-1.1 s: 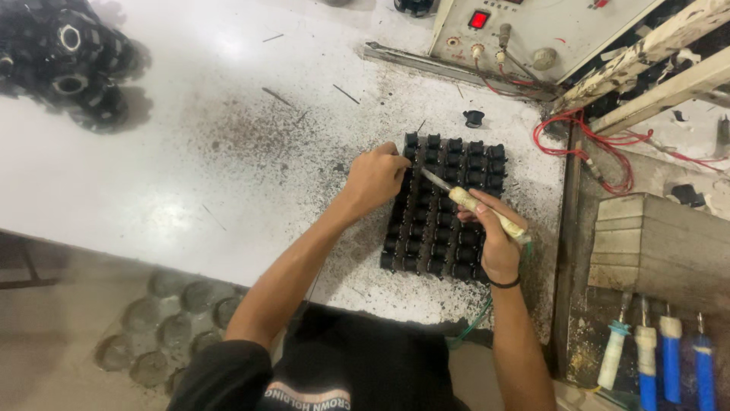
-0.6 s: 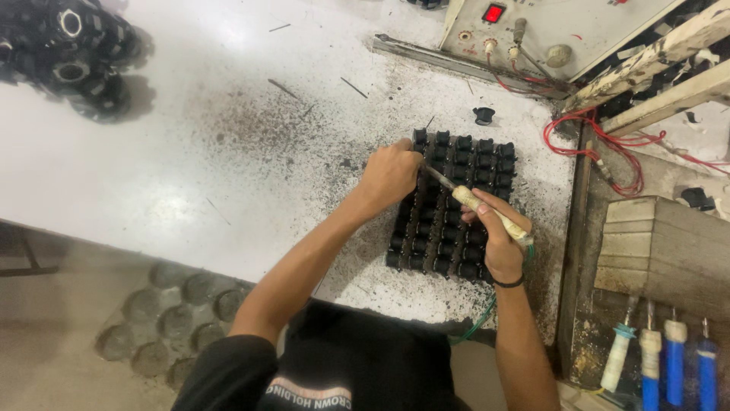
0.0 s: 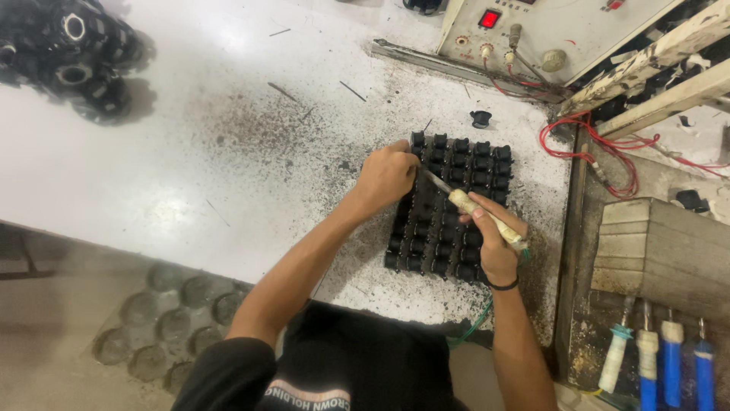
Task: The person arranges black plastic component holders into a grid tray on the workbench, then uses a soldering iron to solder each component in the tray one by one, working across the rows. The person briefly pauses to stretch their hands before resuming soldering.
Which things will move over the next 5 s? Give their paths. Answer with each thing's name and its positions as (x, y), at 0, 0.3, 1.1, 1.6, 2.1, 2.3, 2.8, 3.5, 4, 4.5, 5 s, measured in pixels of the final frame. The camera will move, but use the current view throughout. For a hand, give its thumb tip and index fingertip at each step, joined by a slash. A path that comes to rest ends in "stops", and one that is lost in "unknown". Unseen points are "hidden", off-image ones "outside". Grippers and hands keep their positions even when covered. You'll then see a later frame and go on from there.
cream-handled soldering iron: (473, 208) (493, 185) (561, 102) (579, 42) outside outside outside outside outside outside outside
thin solder wire: (415, 166) (433, 146) (490, 57) (517, 23) outside outside outside outside outside outside outside
left hand: (411, 168)/(417, 166) (429, 146)/(434, 144) (484, 63)/(486, 59) (514, 24)/(517, 22) outside outside outside outside outside outside outside
right hand: (482, 209)/(476, 194) (499, 188)/(493, 172) (573, 103)/(563, 92) (588, 39)/(577, 32) outside outside outside outside outside outside outside

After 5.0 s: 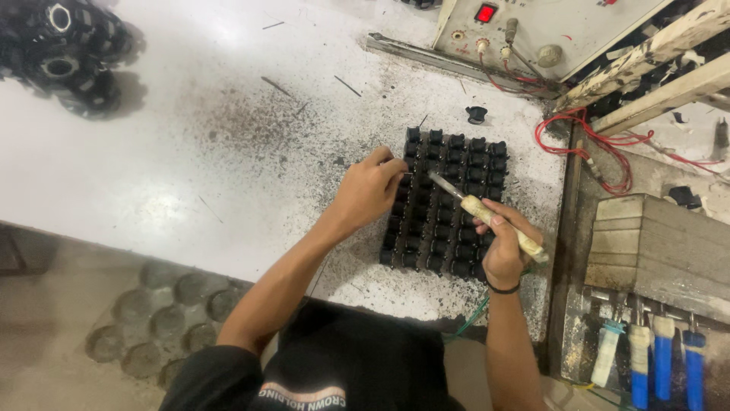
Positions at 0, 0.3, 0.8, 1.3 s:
cream-handled soldering iron: (486, 215) (505, 141) outside outside
thin solder wire: (404, 172) (435, 113) outside outside
left hand: (398, 176)/(402, 171) (426, 112)/(430, 110) outside outside
right hand: (495, 218)/(485, 203) (514, 135)/(504, 127) outside outside

